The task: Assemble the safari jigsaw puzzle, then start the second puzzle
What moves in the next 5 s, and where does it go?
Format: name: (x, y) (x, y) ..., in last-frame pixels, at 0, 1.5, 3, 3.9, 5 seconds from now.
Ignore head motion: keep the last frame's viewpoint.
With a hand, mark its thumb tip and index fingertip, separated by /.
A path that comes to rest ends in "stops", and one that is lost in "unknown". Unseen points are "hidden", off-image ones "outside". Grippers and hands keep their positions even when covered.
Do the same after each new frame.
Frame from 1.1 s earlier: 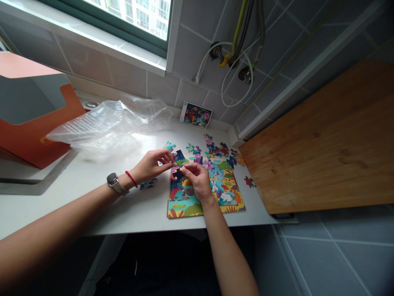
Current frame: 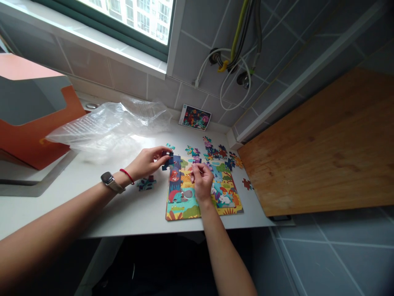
teal and purple leaf-patterned puzzle piece: hidden (232, 170) (254, 198) (262, 195) (265, 204)
left hand: (169, 158)/(171, 153) (163, 156)/(168, 156) (224, 212)/(231, 210) (229, 211)/(235, 206) (223, 239)/(234, 223)
right hand: (193, 164)/(192, 168) (227, 162)/(227, 159) (238, 200)/(237, 198) (252, 192)/(246, 190) (249, 196)/(243, 195)

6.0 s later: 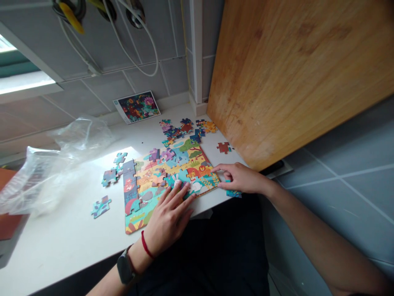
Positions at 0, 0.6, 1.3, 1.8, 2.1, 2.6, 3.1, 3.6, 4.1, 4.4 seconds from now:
teal and purple leaf-patterned puzzle piece: (233, 192) (233, 192) (233, 192) (219, 167) (216, 161) (209, 167) stops
left hand: (187, 209)/(196, 194) (189, 212)/(198, 196) (193, 217)/(198, 198) (209, 176)/(210, 171) (204, 167)/(207, 161) (205, 170)/(205, 162) (204, 166)/(197, 171) (206, 169)/(199, 173) (204, 166)/(199, 173) (204, 166)/(200, 174)
right hand: (220, 186)/(212, 175) (221, 185)/(211, 173) (218, 177)/(216, 171) (218, 165)/(215, 159) (220, 167)/(212, 154) (216, 176)/(206, 161) (213, 172)/(214, 171) (216, 167)/(218, 168) stops

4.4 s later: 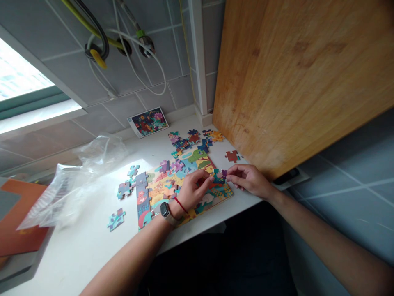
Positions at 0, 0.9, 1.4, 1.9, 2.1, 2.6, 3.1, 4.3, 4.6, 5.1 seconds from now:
teal and purple leaf-patterned puzzle piece: (220, 176) (221, 176) (219, 176) (219, 179) (217, 181) (196, 202) (190, 203) stops
left hand: (214, 177)/(210, 185) (209, 175)/(212, 169) (207, 175)/(213, 170) (210, 177)/(213, 174) (213, 181)/(214, 178) (189, 198)/(189, 198) (185, 213)/(183, 202) (187, 218)/(192, 209) (183, 221)/(187, 205) (185, 221)/(188, 206)
right hand: (225, 178)/(227, 179) (225, 178)/(227, 179) (225, 178)/(227, 179) (225, 182)/(226, 182) (224, 183)/(225, 183) (223, 182)/(222, 183) stops

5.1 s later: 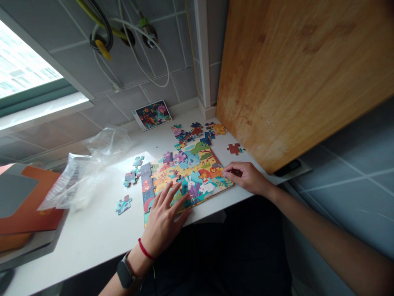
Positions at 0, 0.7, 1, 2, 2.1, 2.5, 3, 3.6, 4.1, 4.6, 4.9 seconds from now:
left hand: (187, 207)/(190, 194) (189, 207)/(196, 195) (189, 207)/(196, 196) (188, 208)/(195, 195) (188, 208)/(195, 196) (188, 207)/(195, 196) (173, 212)/(179, 201) (175, 187)/(171, 177) (167, 189)/(167, 175) (167, 187)/(163, 172) (164, 188)/(161, 173)
right hand: (224, 174)/(223, 176) (227, 190)/(218, 180) (227, 190)/(220, 182) (230, 188)/(222, 175) (230, 188)/(222, 175) (230, 187)/(223, 175) (226, 177)/(222, 170) (227, 171)/(225, 172) stops

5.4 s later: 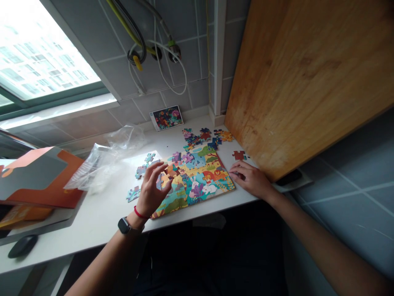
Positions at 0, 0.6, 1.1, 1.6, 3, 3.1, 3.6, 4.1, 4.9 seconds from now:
dark multicolored puzzle piece: hidden hidden hidden hidden (212, 167) (198, 162) (164, 169) (179, 168) (178, 168)
left hand: (170, 177)/(168, 165) (174, 151)/(173, 144) (210, 143)/(213, 136) (224, 139)/(225, 140) (214, 163)/(211, 167) (202, 158)/(199, 162) (165, 164)/(167, 166) (177, 164)/(181, 163) (176, 167)/(178, 165)
right hand: (231, 174)/(229, 175) (231, 174)/(229, 175) (231, 173)/(229, 175) (231, 173)/(229, 174) (237, 169)/(238, 173) (236, 168)/(238, 173) (234, 169)/(234, 166) (235, 165)/(240, 164) (229, 159)/(238, 159)

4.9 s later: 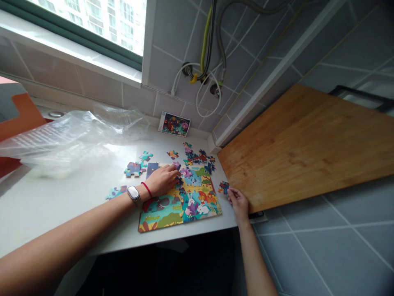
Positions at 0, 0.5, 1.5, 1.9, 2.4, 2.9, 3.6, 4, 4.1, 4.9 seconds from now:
navy puzzle piece with orange marks: (224, 188) (184, 174) hidden hidden hidden hidden hidden hidden hidden hidden
dark blue puzzle piece with green marks: hidden hidden (190, 159) (178, 159) (176, 160) (177, 162) (178, 161) (188, 159) stops
left hand: (178, 179)/(180, 177) (182, 180)/(187, 168) (178, 170)/(178, 161) (180, 170)/(177, 169) (179, 168)/(174, 172) (178, 164)/(176, 173) (180, 172)/(176, 172) (179, 170)/(176, 169) stops
right hand: (227, 189)/(228, 190) (187, 174)/(187, 173) (191, 155)/(192, 156) (183, 159)/(184, 157) (181, 161)/(184, 161) (181, 161)/(184, 160) (184, 160)/(186, 162) (191, 158)/(190, 156) (191, 162)/(190, 161) (201, 157)/(203, 154)

